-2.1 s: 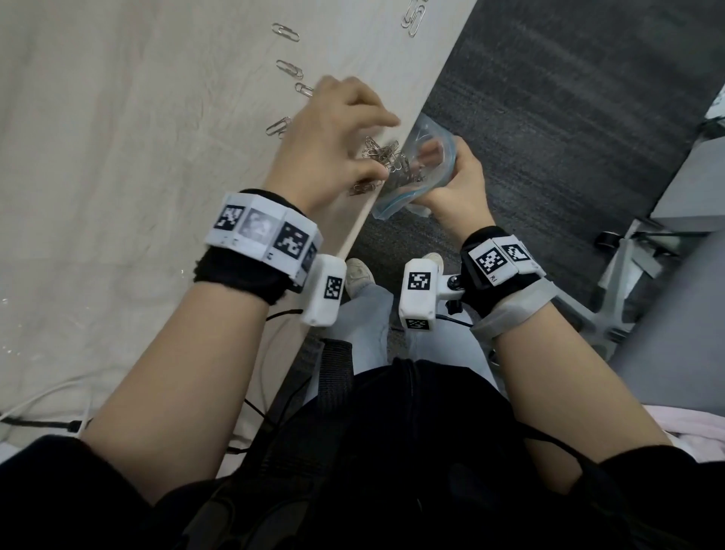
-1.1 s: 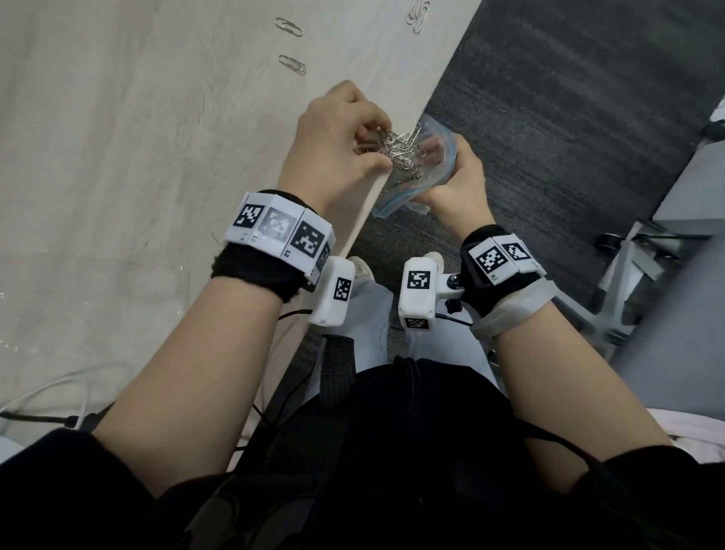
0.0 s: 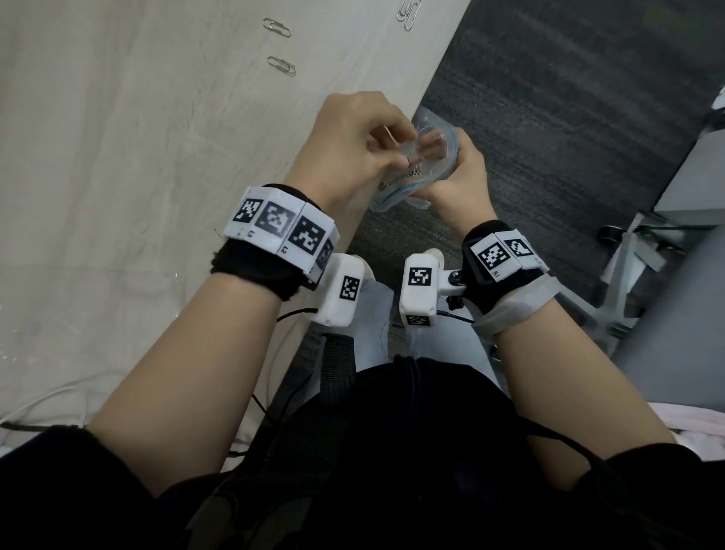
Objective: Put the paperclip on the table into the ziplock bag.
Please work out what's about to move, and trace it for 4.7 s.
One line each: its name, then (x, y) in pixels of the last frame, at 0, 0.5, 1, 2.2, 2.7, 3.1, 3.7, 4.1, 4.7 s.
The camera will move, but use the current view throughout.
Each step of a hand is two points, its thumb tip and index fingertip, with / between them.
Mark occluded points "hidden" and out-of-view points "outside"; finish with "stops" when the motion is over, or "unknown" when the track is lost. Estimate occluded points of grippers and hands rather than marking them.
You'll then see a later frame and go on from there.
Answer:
clear ziplock bag with blue seal: (419, 162) (424, 149) (422, 148) (534, 91) (573, 62) (510, 61) (476, 60) (487, 27) (491, 16)
small bunch of silver paperclips: (410, 170) (417, 164) (416, 162) (527, 123) (541, 98) (507, 92) (462, 85) (466, 50) (470, 37)
left hand: (410, 160)/(412, 135) (298, 67)/outside (297, 90)/(310, 78) (499, 77)/(465, 61) (529, 32)/(518, 56) outside outside outside outside
right hand: (396, 178)/(421, 144) (401, 173)/(428, 133) (396, 168)/(424, 130) (525, 130)/(557, 83) (541, 113)/(591, 60) (497, 99)/(540, 55) (451, 93)/(491, 53) (453, 59)/(490, 21) (456, 43)/(486, 15)

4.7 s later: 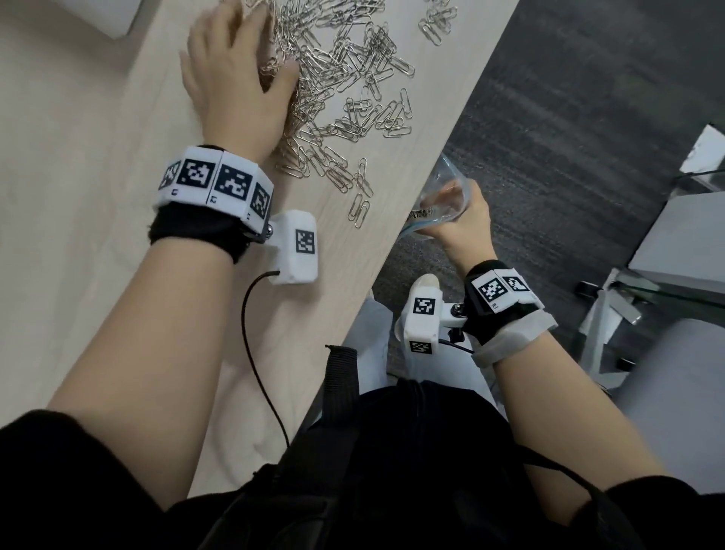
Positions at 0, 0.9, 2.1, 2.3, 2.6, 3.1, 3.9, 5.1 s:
clear ziplock bag with blue seal: (438, 198) (436, 224) (427, 228) (429, 228) (428, 228) (431, 230) (427, 230) (424, 230)
small bunch of silver paperclips: (420, 213) (418, 245) (408, 249) (409, 246) (408, 247) hidden hidden hidden
bunch of silver paperclips: (300, 119) (340, 173) (386, 223) (388, 223) (384, 223) (404, 232) (350, 227) (372, 231)
left hand: (294, 59)/(263, 14) (373, 224)/(352, 133) (404, 243)/(411, 219) (413, 260)/(420, 202) (396, 267)/(405, 201) (413, 255)/(423, 218) (356, 268)/(334, 172) (360, 284)/(346, 179)
right hand: (406, 224)/(436, 190) (412, 253)/(445, 220) (399, 255)/(437, 222) stops

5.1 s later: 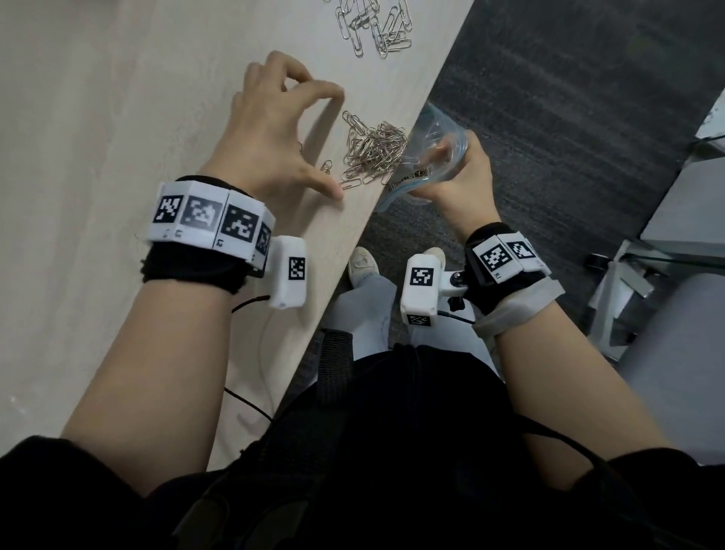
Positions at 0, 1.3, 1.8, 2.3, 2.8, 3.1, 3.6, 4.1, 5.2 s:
clear ziplock bag with blue seal: (426, 156) (424, 160) (427, 161) (431, 153) (431, 147) (450, 125) (484, 39) (496, 4) (491, 20)
bunch of silver paperclips: (372, 149) (379, 157) (395, 150) (407, 153) (427, 165) hidden hidden hidden hidden
large bunch of silver paperclips: (374, 23) (374, 23) (374, 23) (374, 23) (374, 23) (374, 23) outside outside outside
left hand: (359, 197)/(345, 95) (326, 189)/(301, 154) (396, 166)/(387, 132) (416, 177)/(418, 133) (348, 72)/(358, 49) (348, 23)/outside outside outside outside
right hand: (400, 184)/(436, 149) (402, 191)/(435, 154) (404, 194)/(438, 160) (403, 187)/(438, 143) (404, 182)/(439, 137) (428, 162)/(461, 119) (463, 84)/(497, 30) (460, 42)/outside (455, 57)/(482, 10)

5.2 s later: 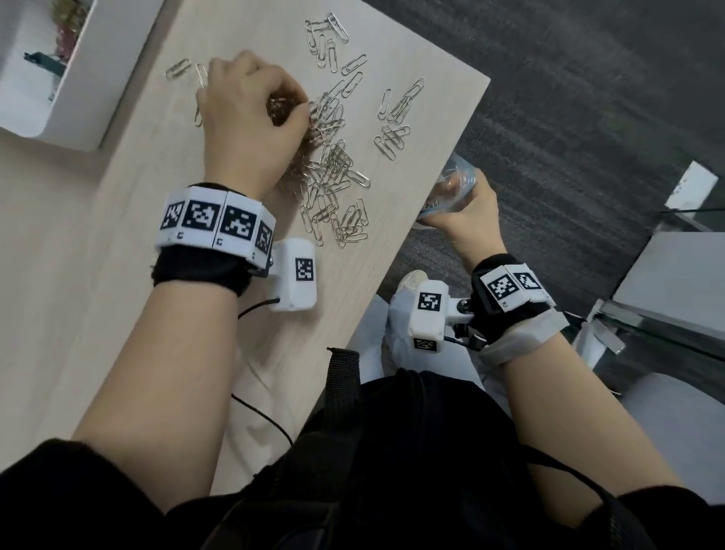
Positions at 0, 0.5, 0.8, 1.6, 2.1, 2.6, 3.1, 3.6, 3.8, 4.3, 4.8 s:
clear ziplock bag with blue seal: (449, 189) (441, 205) (438, 216) (432, 237) (424, 249) (425, 257) (460, 280) (515, 282) (528, 280) (527, 273) (460, 276)
bunch of silver paperclips: hidden hidden hidden hidden hidden hidden (431, 271) (485, 283) (500, 284) (494, 290) hidden
large bunch of silver paperclips: (317, 147) (311, 155) (325, 166) (346, 188) (345, 215) (342, 227) (290, 206) stops
left hand: (305, 93)/(300, 93) (282, 104)/(254, 51) (305, 144)/(302, 115) (383, 257)/(381, 187) (361, 290)/(376, 202) (352, 269)/(370, 233) (426, 265)/(443, 251) (465, 258)/(438, 257) (478, 260)/(454, 278) (487, 249)/(462, 257) (334, 213)/(326, 169)
right hand: (415, 218)/(441, 177) (409, 232)/(437, 191) (406, 246)/(435, 202) (419, 267)/(446, 228) (411, 278)/(439, 242) (410, 286)/(440, 247) (448, 303)/(482, 267) (501, 314)/(545, 286) (504, 314)/(546, 278) (498, 306)/(551, 273) (444, 303)/(488, 272)

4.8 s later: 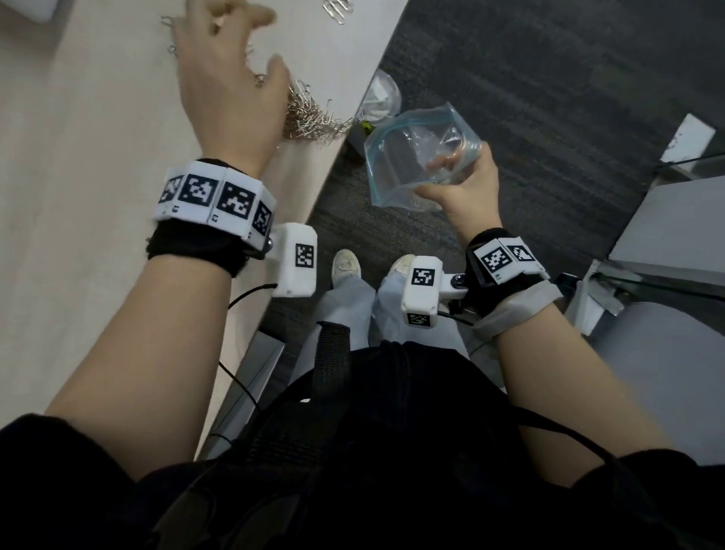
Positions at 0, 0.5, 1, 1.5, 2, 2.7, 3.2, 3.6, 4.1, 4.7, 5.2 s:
clear ziplock bag with blue seal: (420, 156) (382, 153) (384, 133) (384, 128) (384, 128) (384, 127) (385, 128) (391, 130) (386, 129) (383, 137) (381, 136)
large bunch of silver paperclips: (304, 116) (282, 106) (303, 112) (329, 119) (311, 115) (341, 119) (342, 123) (353, 127) (334, 126) (271, 133) (274, 131)
left hand: (273, 48)/(266, 10) (302, 163)/(280, 71) (319, 161)/(324, 71) (346, 146)/(349, 104) (316, 174)/(331, 85) (353, 142)/(362, 107) (345, 143)/(359, 109) (360, 153)/(375, 105) (349, 141)/(354, 115) (247, 62)/(226, 14) (248, 88)/(261, 78)
right hand: (406, 188)/(448, 150) (361, 187)/(397, 151) (359, 171)/(394, 133) (351, 161)/(392, 126) (351, 163)/(388, 129) (348, 158)/(389, 126) (353, 160)/(387, 127) (359, 164)/(390, 133) (353, 163)/(388, 133) (359, 169)/(391, 143) (358, 171)/(388, 143)

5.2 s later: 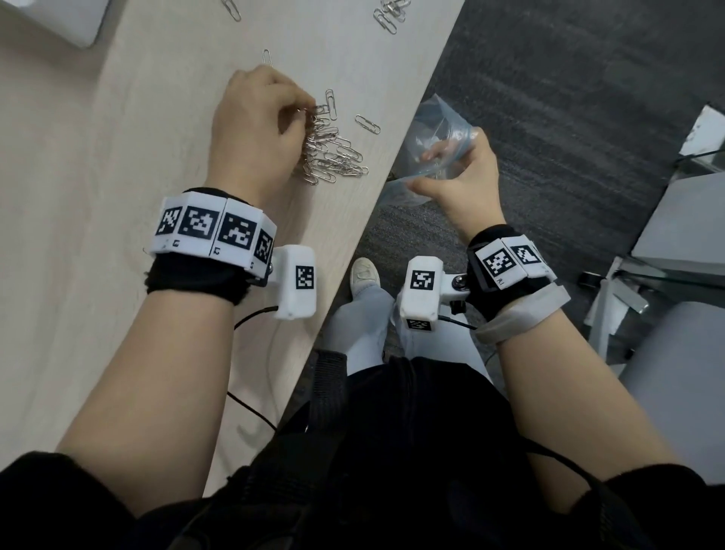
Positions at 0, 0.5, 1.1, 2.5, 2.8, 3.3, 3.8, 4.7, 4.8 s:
clear ziplock bag with blue seal: (431, 147) (431, 150) (428, 155) (428, 155) (432, 153) (434, 153) (429, 154) (483, 92) (482, 82)
large bunch of silver paperclips: (326, 147) (328, 143) (356, 139) (374, 141) (392, 139) (417, 151) (399, 155) (457, 117) (457, 107)
left hand: (300, 105)/(310, 94) (345, 181)/(327, 98) (370, 172)/(368, 120) (378, 185)/(367, 119) (395, 171)/(398, 117) (417, 173)/(429, 134) (389, 153)/(387, 131) (353, 53)/outside (339, 43)/outside
right hand: (408, 184)/(436, 153) (406, 183)/(441, 146) (403, 189)/(437, 154) (404, 186)/(438, 150) (403, 184)/(439, 145) (403, 185)/(433, 150) (405, 184)/(439, 150) (474, 124)/(510, 87) (476, 112)/(507, 80)

